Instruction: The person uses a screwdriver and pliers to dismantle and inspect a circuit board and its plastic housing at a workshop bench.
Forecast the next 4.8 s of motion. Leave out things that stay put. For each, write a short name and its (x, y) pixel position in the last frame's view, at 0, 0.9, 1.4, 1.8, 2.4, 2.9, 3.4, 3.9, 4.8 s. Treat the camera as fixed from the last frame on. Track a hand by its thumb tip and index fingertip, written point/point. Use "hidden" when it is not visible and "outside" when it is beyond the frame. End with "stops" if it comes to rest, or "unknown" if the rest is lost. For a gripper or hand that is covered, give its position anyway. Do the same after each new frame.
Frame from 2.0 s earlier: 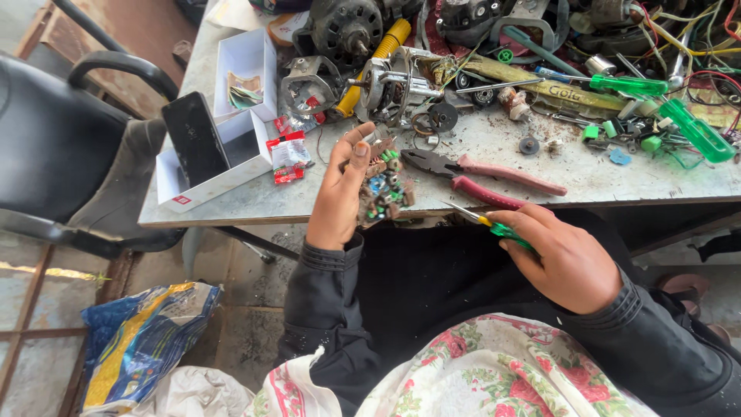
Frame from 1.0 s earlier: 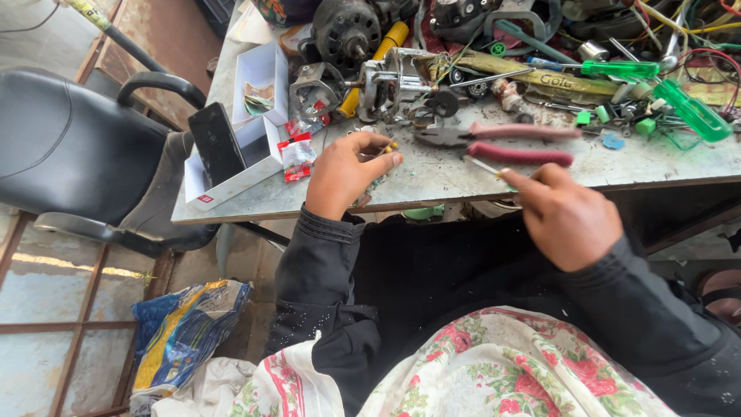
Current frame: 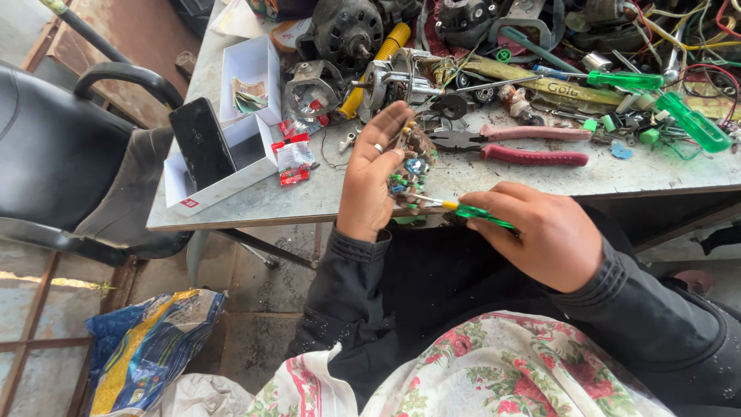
small brown circuit board: (411, 168) (459, 185) (433, 191) (414, 189) (445, 178) (408, 171) (412, 227) (433, 233) (441, 236)
small green screwdriver with yellow collar: (462, 210) (540, 199) (550, 198) (543, 198) (559, 199) (574, 198) (532, 223) (538, 229) (486, 272)
left hand: (399, 156)/(400, 109) (480, 215)/(428, 161) (461, 209)/(406, 172) (439, 201)/(387, 172) (453, 216)/(443, 143) (438, 196)/(405, 155) (350, 226)/(436, 204) (365, 221)/(453, 202) (394, 230)/(450, 213)
right hand: (474, 227)/(465, 203) (547, 216)/(542, 186) (558, 215)/(552, 184) (551, 215)/(544, 183) (563, 216)/(558, 188) (571, 217)/(567, 189) (548, 245)/(529, 208) (555, 255)/(538, 210) (536, 291)/(507, 260)

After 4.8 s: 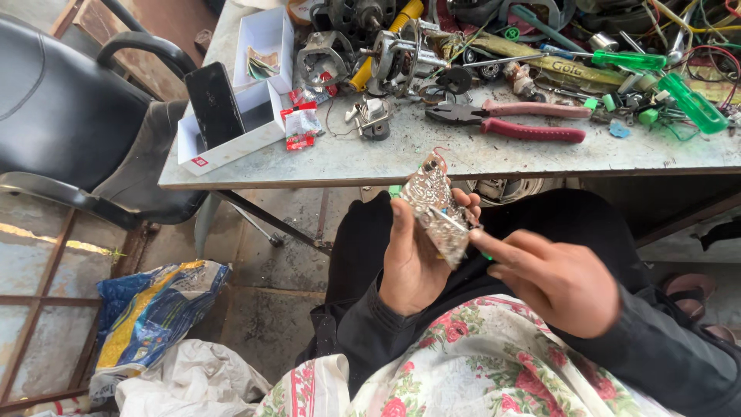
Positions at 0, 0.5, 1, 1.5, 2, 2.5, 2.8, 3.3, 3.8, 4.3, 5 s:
small brown circuit board: (438, 211) (425, 194) (454, 198) (459, 204) (448, 202) (439, 203) (434, 204) (419, 227) (407, 227) (418, 231) (418, 227)
small green screwdriver with yellow collar: (482, 249) (555, 215) (537, 230) (517, 236) (505, 239) (495, 241) (489, 244) (479, 241) (459, 231) stops
left hand: (391, 203)/(448, 189) (466, 224)/(411, 175) (487, 228)/(429, 160) (488, 228)/(442, 156) (480, 224)/(422, 154) (471, 224)/(420, 165) (466, 228)/(417, 174) (456, 254)/(403, 187) (446, 249)/(386, 190) (453, 253)/(394, 192) (450, 244)/(389, 191)
right hand: (532, 270)/(503, 237) (564, 234)/(556, 190) (550, 250)/(525, 210) (523, 261)/(505, 214) (506, 256)/(493, 214) (493, 256)/(486, 218) (490, 259)/(482, 223) (482, 258)/(459, 213) (486, 262)/(452, 221) (493, 265)/(453, 224) (487, 262)/(455, 222)

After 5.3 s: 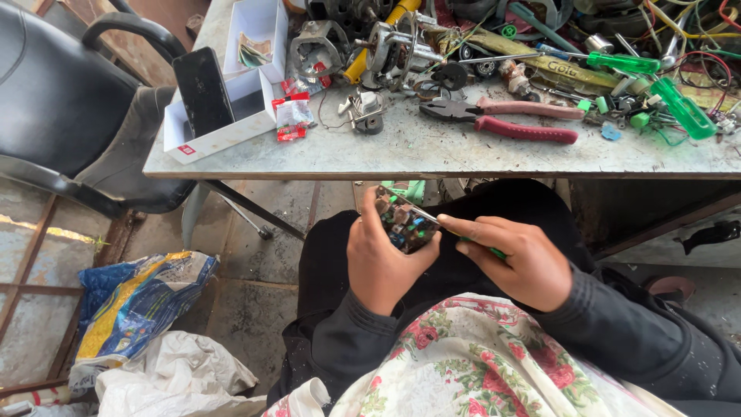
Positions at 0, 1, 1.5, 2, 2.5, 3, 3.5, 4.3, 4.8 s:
small brown circuit board: (404, 221) (438, 237) (441, 234) (447, 247) (432, 240) (445, 240) (454, 253) (546, 276) (543, 274)
small green screwdriver with yellow collar: (461, 235) (489, 227) (463, 287) (507, 230) (466, 282) (479, 268) (522, 236) (604, 267) (615, 271)
left hand: (438, 235)/(378, 184) (464, 259)/(420, 193) (456, 254)/(416, 189) (444, 246)/(464, 217) (403, 213)/(453, 199) (428, 219)/(467, 208) (444, 226)/(479, 213) (544, 231)/(582, 238) (544, 231)/(572, 238)
right hand: (464, 253)/(443, 217) (460, 245)/(462, 224) (454, 283)/(445, 255) (477, 240)/(476, 231) (456, 274)/(445, 253) (473, 258)/(466, 243) (487, 254)/(485, 240) (574, 279)/(588, 259) (594, 281)/(609, 265)

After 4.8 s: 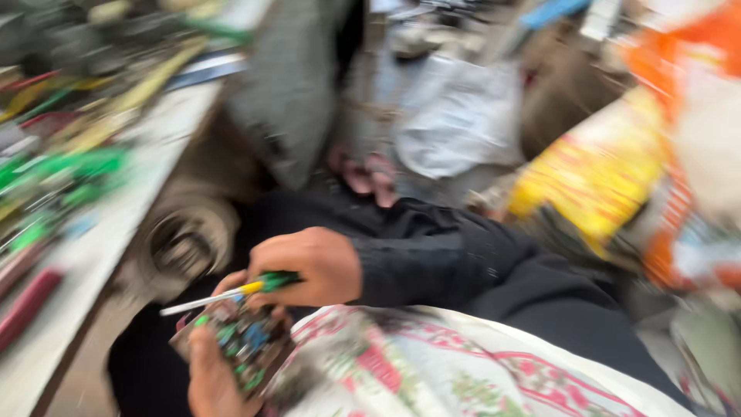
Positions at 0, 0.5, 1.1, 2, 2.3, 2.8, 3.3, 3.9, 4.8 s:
small brown circuit board: (241, 343) (313, 289) (323, 316) (315, 317) (311, 346) (298, 350) (291, 346) (297, 342) (340, 347)
small green screwdriver with yellow collar: (269, 283) (351, 308) (392, 255) (419, 272) (428, 277) (380, 312) (359, 308) (356, 307) (387, 325)
left hand: (200, 318)/(245, 273) (265, 265)/(312, 234) (290, 273)/(346, 258) (234, 291)/(319, 246) (219, 336)/(324, 268) (273, 348)/(321, 269) (248, 326)/(307, 262) (221, 314)/(294, 263) (370, 363)/(373, 296)
right hand: (265, 307)/(260, 285) (354, 298)/(338, 290) (366, 266)/(375, 248) unknown

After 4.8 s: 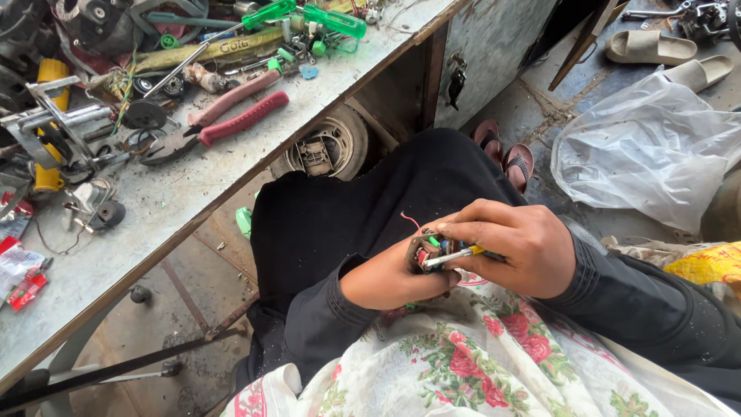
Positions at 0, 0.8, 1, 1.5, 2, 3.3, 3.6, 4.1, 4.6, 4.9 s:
small brown circuit board: (431, 257) (435, 258) (441, 233) (441, 236) (439, 237) (393, 247) (363, 258) (309, 265) (278, 290) (268, 295)
small green screwdriver with yellow collar: (485, 250) (476, 221) (490, 208) (494, 200) (490, 195) (419, 190) (392, 197) (331, 225) (292, 250) (279, 250)
left hand: (454, 282)/(473, 226) (454, 281)/(474, 241) (456, 269)/(466, 223) (445, 263)/(456, 233) (441, 262)/(452, 233) (388, 274)/(397, 226) (361, 281)/(369, 232) (328, 288)/(323, 263) (299, 303)/(289, 290) (291, 307)/(281, 292)
right hand: (460, 260)/(443, 227) (456, 256)/(450, 220) (458, 234)/(461, 205) (470, 222)/(464, 207) (463, 224)/(458, 197) (404, 201)/(392, 201) (380, 215)/(369, 210) (317, 248)/(315, 227) (283, 272)/(268, 253) (275, 278)/(258, 260)

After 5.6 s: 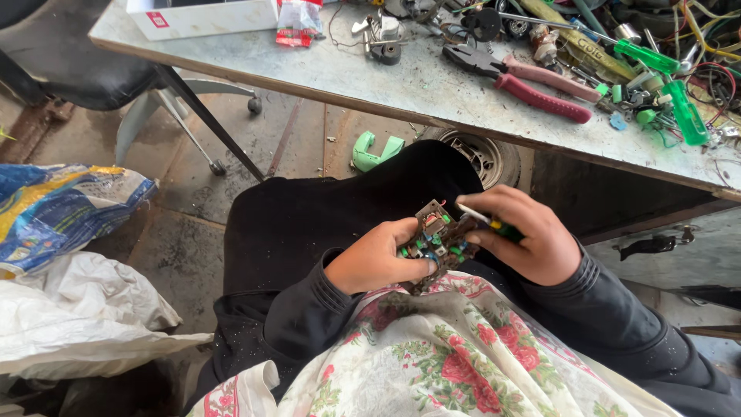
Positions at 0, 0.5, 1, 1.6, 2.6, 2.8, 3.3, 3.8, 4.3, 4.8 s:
small brown circuit board: (438, 244) (440, 258) (452, 276) (447, 254) (425, 233) (412, 228) (395, 215) (403, 220) (464, 246) (517, 251)
small green screwdriver with yellow collar: (501, 228) (506, 231) (511, 236) (494, 216) (483, 203) (494, 205) (477, 94) (469, 203) (534, 259) (570, 290)
small brownish electronic component: hidden hidden hidden (463, 213) (473, 210) (468, 199) (473, 148) (478, 97) stops
left hand: (431, 269)/(445, 240) (433, 278)/(449, 250) (434, 297)/(464, 267) (441, 275)/(455, 249) (423, 257)/(423, 234) (413, 249)/(418, 222) (395, 224)/(400, 203) (401, 225)/(407, 205) (471, 266)/(486, 230) (526, 269)/(533, 245)
right hand: (470, 244)/(465, 206) (472, 244)/(470, 219) (486, 261)/(476, 235) (479, 228)/(461, 208) (485, 202)/(471, 215) (474, 205)/(466, 196) (463, 102)/(473, 70) (481, 217)/(450, 185) (544, 276)/(515, 239) (560, 302)/(556, 261)

